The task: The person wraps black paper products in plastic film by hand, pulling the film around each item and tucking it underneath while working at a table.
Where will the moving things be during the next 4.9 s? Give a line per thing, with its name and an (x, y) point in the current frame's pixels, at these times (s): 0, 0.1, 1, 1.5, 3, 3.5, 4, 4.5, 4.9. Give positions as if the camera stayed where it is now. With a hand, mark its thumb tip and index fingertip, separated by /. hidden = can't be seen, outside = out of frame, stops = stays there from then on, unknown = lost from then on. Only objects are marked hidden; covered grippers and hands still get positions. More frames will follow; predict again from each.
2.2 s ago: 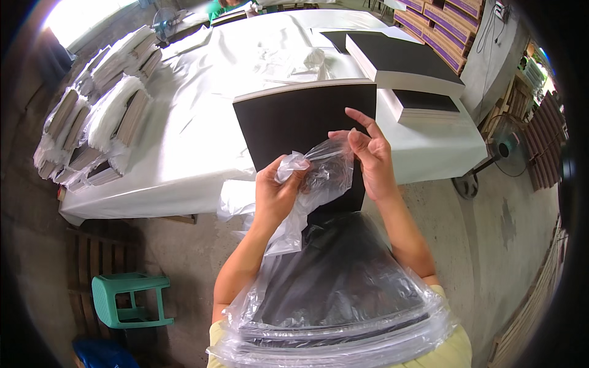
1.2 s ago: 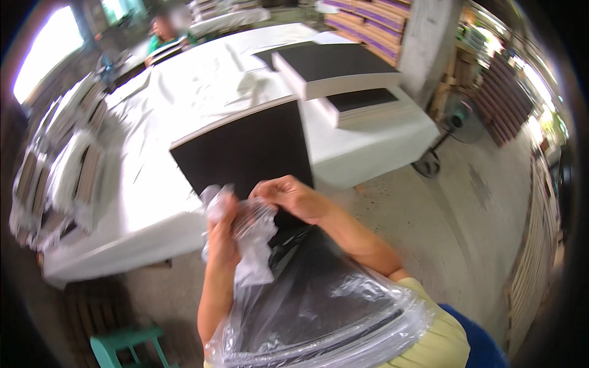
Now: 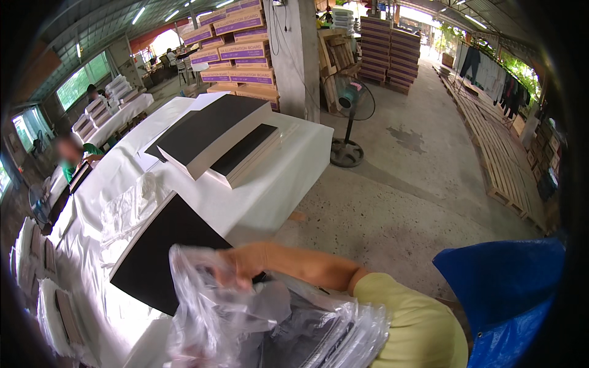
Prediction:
bunch of clear plastic bags: hidden hidden (179, 354) (166, 334) (205, 335) (211, 332) (172, 328) (188, 330) (195, 320)
clear plastic bag: (216, 308) (189, 338) (198, 299) (164, 260) (264, 316) (293, 326) hidden hidden hidden
black and white board: (161, 248) (161, 248) (161, 248) (183, 277) (264, 316) (294, 326) (242, 363) stops
left hand: (176, 331)/(172, 311) (176, 332)/(173, 311) (185, 359)/(174, 341) (134, 305)/(104, 276) (216, 334)/(214, 327) (212, 328)/(207, 328) (135, 345)/(139, 280) (165, 326)/(169, 318) (191, 310)/(193, 306)
right hand: (232, 292)/(219, 286) (253, 325)/(247, 321) (231, 272)/(199, 241) (209, 209)/(182, 182) (274, 271)/(267, 262) (273, 268)/(268, 262) (182, 318)/(166, 300) (181, 283)/(188, 279) (183, 281)/(179, 269)

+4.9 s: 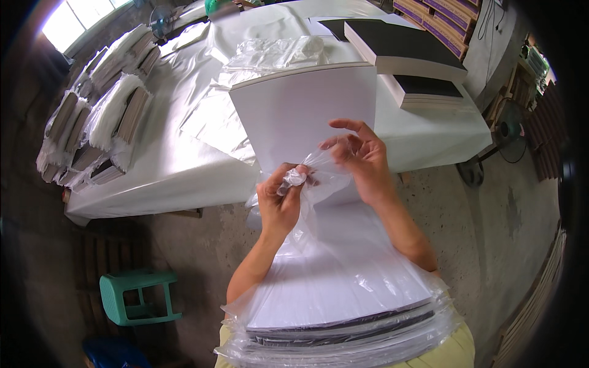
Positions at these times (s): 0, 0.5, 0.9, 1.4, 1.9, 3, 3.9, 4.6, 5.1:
bunch of clear plastic bags: (299, 189) (300, 188) (301, 187) (266, 221) (236, 239) (245, 236) (237, 177) (237, 223) (266, 212)
clear plastic bag: hidden hidden (317, 177) (341, 189) (327, 183) (311, 171) (308, 125) (330, 214) (331, 265)
black and white board: (304, 124) (304, 124) (304, 124) (304, 124) (304, 124) (304, 124) (305, 148) (330, 210) (331, 265)
left hand: (299, 177)/(306, 173) (321, 178)/(310, 160) (289, 157)/(296, 165) (271, 264)/(287, 243) (258, 209)/(270, 197) (258, 192)/(259, 163) (218, 129)/(225, 115) (271, 214)/(269, 208) (274, 214)/(266, 205)
right hand: (331, 143)/(334, 131) (324, 154)/(327, 163) (325, 157)/(328, 180) (416, 100)/(417, 122) (428, 149)/(407, 141) (380, 160)/(373, 130) (403, 104)/(405, 100) (370, 201)/(367, 193) (360, 202)/(362, 191)

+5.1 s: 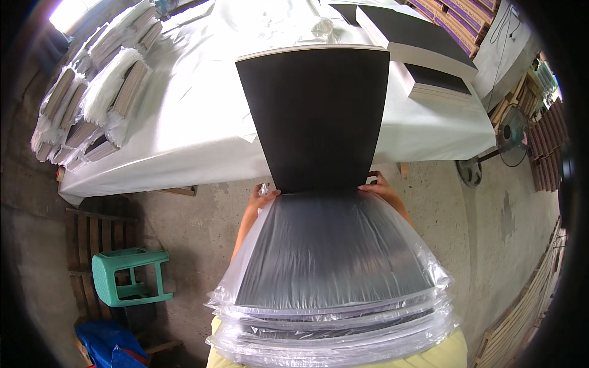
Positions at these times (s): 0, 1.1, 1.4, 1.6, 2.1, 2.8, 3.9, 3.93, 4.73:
bunch of clear plastic bags: (264, 190) (306, 155) (309, 164) (304, 162) (299, 163) (316, 156) (277, 187) (275, 187) (241, 170)
clear plastic bag: hidden hidden hidden hidden hidden (330, 146) (365, 169) (360, 174) (320, 144)
left hand: (273, 193)/(265, 184) (306, 130)/(312, 124) (312, 131)/(317, 131) (242, 112)/(261, 105) (258, 111)/(276, 116) (311, 115)/(318, 122) (281, 219)/(311, 191) (274, 206)/(301, 178) (213, 154)/(238, 127)
right hand: (362, 188)/(364, 177) (334, 120)/(342, 124) (329, 122)/(338, 105) (382, 100)/(385, 89) (343, 125)/(339, 122) (345, 125)/(345, 142) (463, 164)/(429, 123) (456, 169)/(419, 130) (412, 169)/(381, 126)

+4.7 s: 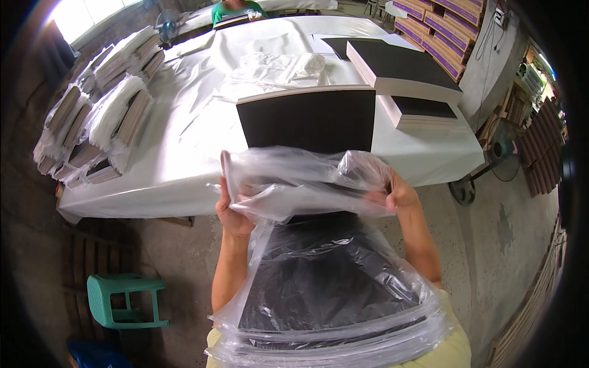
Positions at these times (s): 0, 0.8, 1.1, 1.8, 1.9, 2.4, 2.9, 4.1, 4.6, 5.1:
bunch of clear plastic bags: (237, 207) (228, 192) (234, 193) (245, 195) (254, 202) (230, 247) (243, 213) (309, 200) (316, 201) (339, 204)
clear plastic bag: (308, 182) (309, 138) (306, 147) (325, 197) (324, 210) (319, 273) hidden hidden hidden hidden
black and white board: (308, 129) (310, 162) (308, 171) (326, 207) (325, 215) (319, 273) (327, 279) stops
black and white board: hidden hidden hidden (310, 139) (310, 139) (310, 139) (308, 159) (312, 146) stops
left hand: (212, 193)/(234, 167) (235, 148)/(237, 114) (221, 164)/(227, 145) (268, 211)/(270, 191) (272, 217)/(273, 200) (271, 221)/(270, 218) (202, 194)/(251, 163) (299, 170)/(300, 172) (308, 174)/(309, 174) (272, 247)/(281, 226)
right hand: (394, 198)/(365, 160) (377, 123)/(378, 92) (387, 123)/(395, 108) (411, 185)/(402, 167) (401, 196)/(392, 177) (356, 215)/(358, 212) (364, 195)/(364, 186) (323, 165)/(323, 153) (331, 164)/(332, 179) (401, 122)/(398, 146)

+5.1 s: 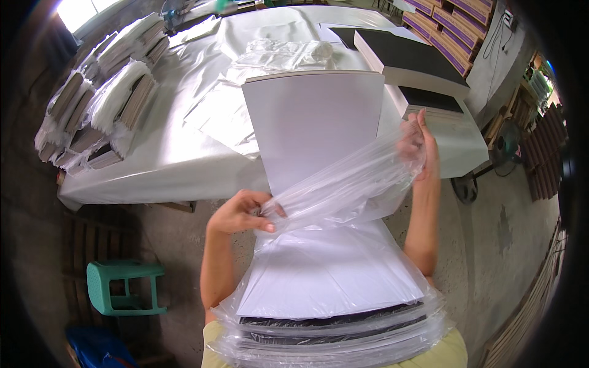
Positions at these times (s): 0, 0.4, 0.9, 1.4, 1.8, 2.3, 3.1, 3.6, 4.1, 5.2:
bunch of clear plastic bags: (345, 189) (287, 175) (263, 199) (333, 177) (310, 150) (311, 113) (313, 171) (327, 265) hidden hidden
black and white board: (315, 133) (315, 133) (315, 133) (315, 133) (315, 133) (316, 147) (314, 174) (329, 264) (335, 255) (334, 246)
left hand: (276, 231)/(285, 210) (170, 185)/(234, 132) (257, 219)/(279, 197) (242, 188)/(252, 169) (253, 158)/(246, 126) (226, 138)/(233, 110) (257, 194)/(260, 188) (272, 205)/(276, 203) (254, 185)/(249, 184) (245, 132)/(247, 121)
right hand: (409, 111)/(406, 134) (391, 165)/(355, 158) (357, 218)/(334, 201) (434, 164)/(381, 144) (380, 148)/(376, 116) (398, 111)/(393, 89) (379, 185)/(376, 173) (360, 210)/(358, 199) (361, 205)/(360, 199) (373, 215)/(375, 210)

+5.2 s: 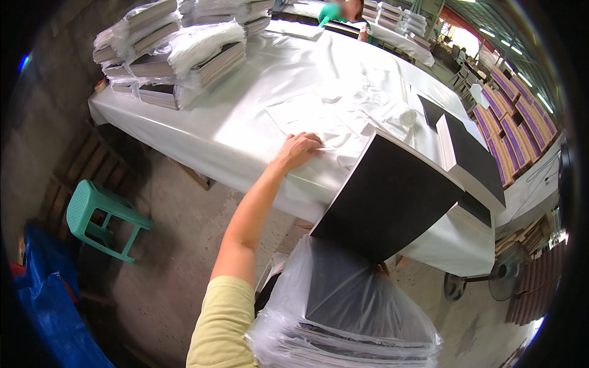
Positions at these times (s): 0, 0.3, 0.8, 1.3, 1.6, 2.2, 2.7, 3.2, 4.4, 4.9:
bunch of clear plastic bags: (308, 124) (308, 135) (262, 92) (338, 238) (368, 224) (376, 215) (377, 204) (338, 206) (362, 226) (370, 225)
left hand: (315, 154)/(321, 146) (290, 124)/(288, 114) (228, 62)/(218, 51) (369, 213)/(352, 215) (394, 204)/(380, 198) (395, 201)/(391, 197) (386, 196)/(380, 186) (271, 164)/(263, 167) (383, 204)/(378, 204) (385, 204)/(380, 202)
right hand: (376, 279)/(379, 275) (376, 278)/(379, 274) (373, 276)/(376, 272) (403, 273)/(406, 268) (400, 247)/(424, 208) (407, 189)/(419, 165) (403, 192)/(420, 166) (416, 200)/(419, 187) (392, 202)/(394, 208) (397, 203)/(399, 208)

